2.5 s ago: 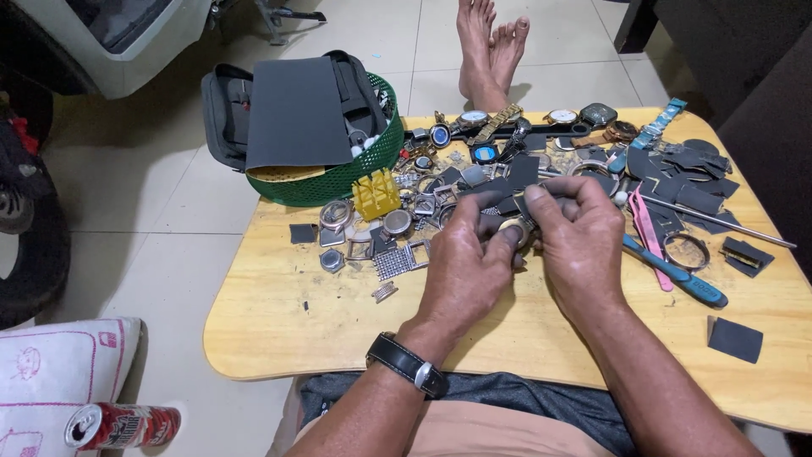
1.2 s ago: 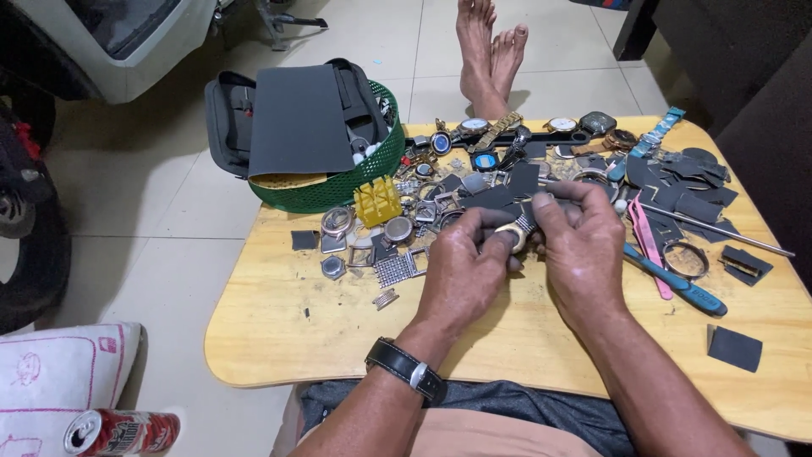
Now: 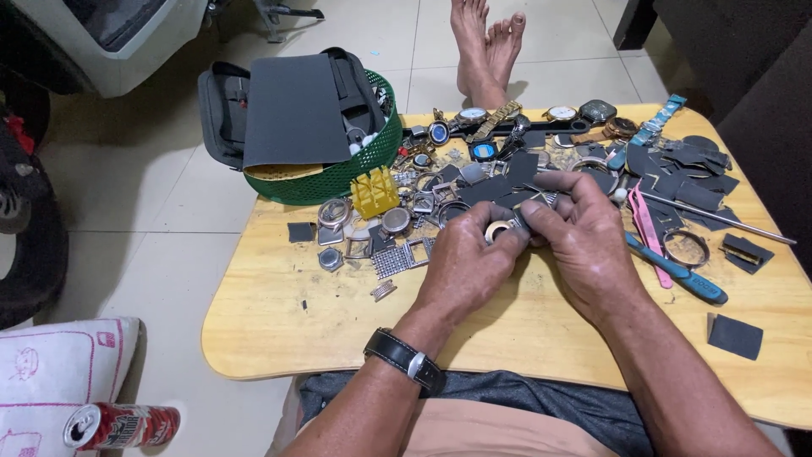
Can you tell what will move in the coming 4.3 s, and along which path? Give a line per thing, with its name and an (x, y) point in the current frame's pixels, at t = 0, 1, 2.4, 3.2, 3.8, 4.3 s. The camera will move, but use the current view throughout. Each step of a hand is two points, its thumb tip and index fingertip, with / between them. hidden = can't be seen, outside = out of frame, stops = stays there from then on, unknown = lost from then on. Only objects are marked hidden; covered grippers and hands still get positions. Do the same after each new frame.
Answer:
left hand: (517, 241)/(519, 226) (510, 245)/(520, 235) (516, 242)/(531, 235) (506, 237)/(531, 221) (510, 226)/(522, 233) (499, 218)/(515, 218)
right hand: (523, 205)/(538, 175) (514, 210)/(534, 178) (542, 192)/(553, 182) (528, 194)/(547, 176) (525, 188)/(541, 183) (519, 192)/(520, 191)

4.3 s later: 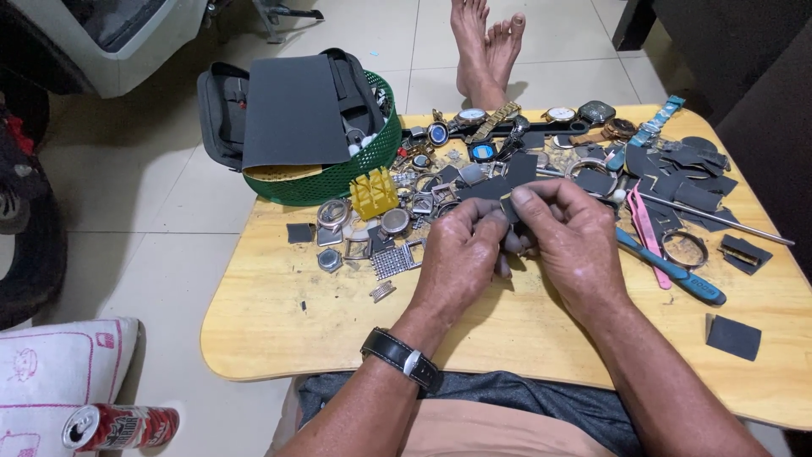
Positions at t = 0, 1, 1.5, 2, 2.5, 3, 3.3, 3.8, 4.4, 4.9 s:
left hand: (498, 219)/(514, 218) (513, 233)/(529, 234) (506, 235)/(524, 230) (514, 238)/(527, 239) (520, 247)/(524, 229) (509, 240)/(518, 236) (510, 238)/(520, 234) (524, 239)/(527, 231) (510, 233)/(520, 235) (504, 231)/(517, 233)
right hand: (518, 192)/(520, 191) (527, 189)/(538, 178) (520, 197)/(535, 174) (523, 197)/(541, 174) (538, 200)/(555, 178) (522, 212)/(537, 182) (523, 208)/(524, 184) (539, 194)/(553, 195) (527, 207)/(537, 181) (524, 212)/(529, 185)

